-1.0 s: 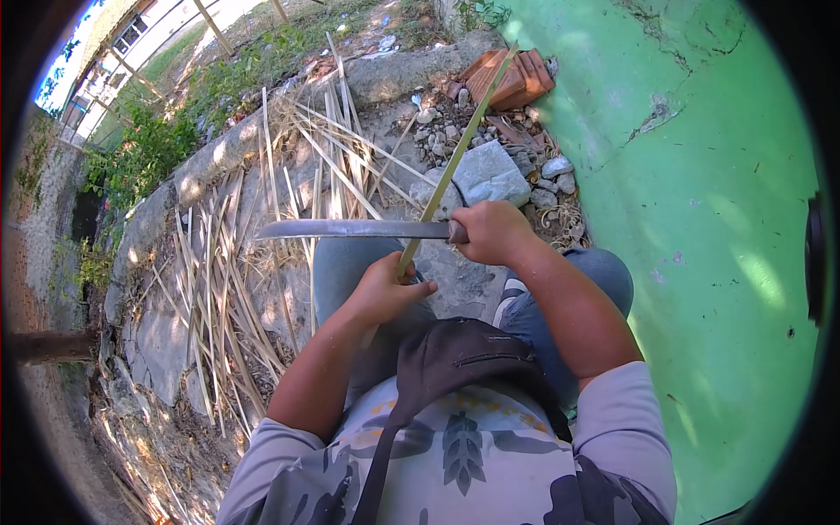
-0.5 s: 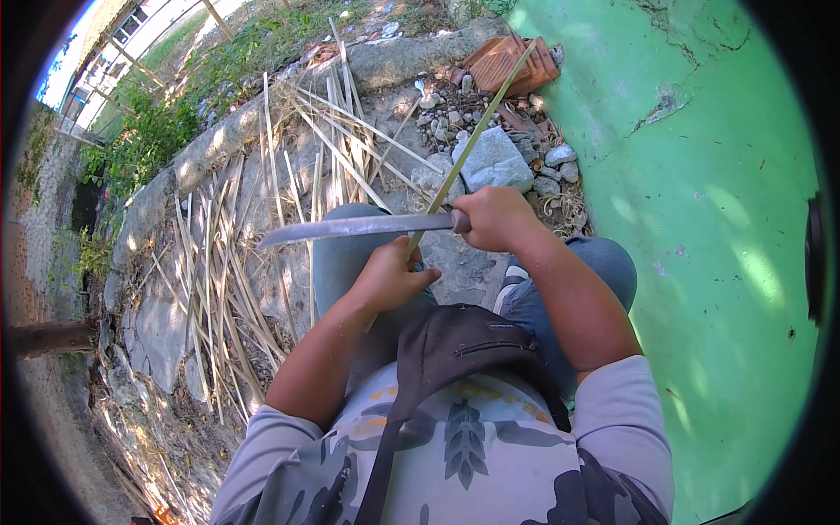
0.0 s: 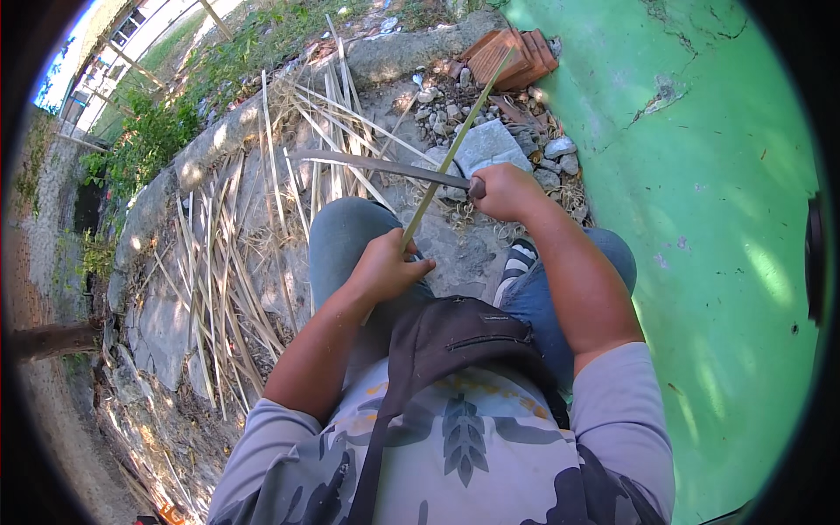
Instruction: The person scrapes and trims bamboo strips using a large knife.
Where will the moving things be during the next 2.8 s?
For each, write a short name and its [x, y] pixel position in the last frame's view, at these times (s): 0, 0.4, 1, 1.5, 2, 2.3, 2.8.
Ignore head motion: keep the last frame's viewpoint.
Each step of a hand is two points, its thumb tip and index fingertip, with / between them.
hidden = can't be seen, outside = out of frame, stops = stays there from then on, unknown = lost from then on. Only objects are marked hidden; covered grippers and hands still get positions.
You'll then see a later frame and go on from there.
large machete knife: [390, 167] [410, 147] [387, 182] [392, 173] [377, 197] [430, 114] [396, 146]
green bamboo strip: [446, 164] [453, 163] [462, 167] [458, 155] [447, 169] [429, 156] [424, 160]
left hand: [432, 268]/[407, 255] [434, 270]/[408, 257] [431, 275]/[403, 262] [429, 273]/[401, 262] [391, 293]/[364, 287] [387, 274]/[363, 283] [391, 281]/[363, 282]
right hand: [480, 203]/[476, 196] [489, 197]/[483, 188] [485, 197]/[482, 191] [496, 193]/[494, 185] [483, 199]/[478, 189] [501, 175]/[504, 166] [483, 193]/[479, 186]

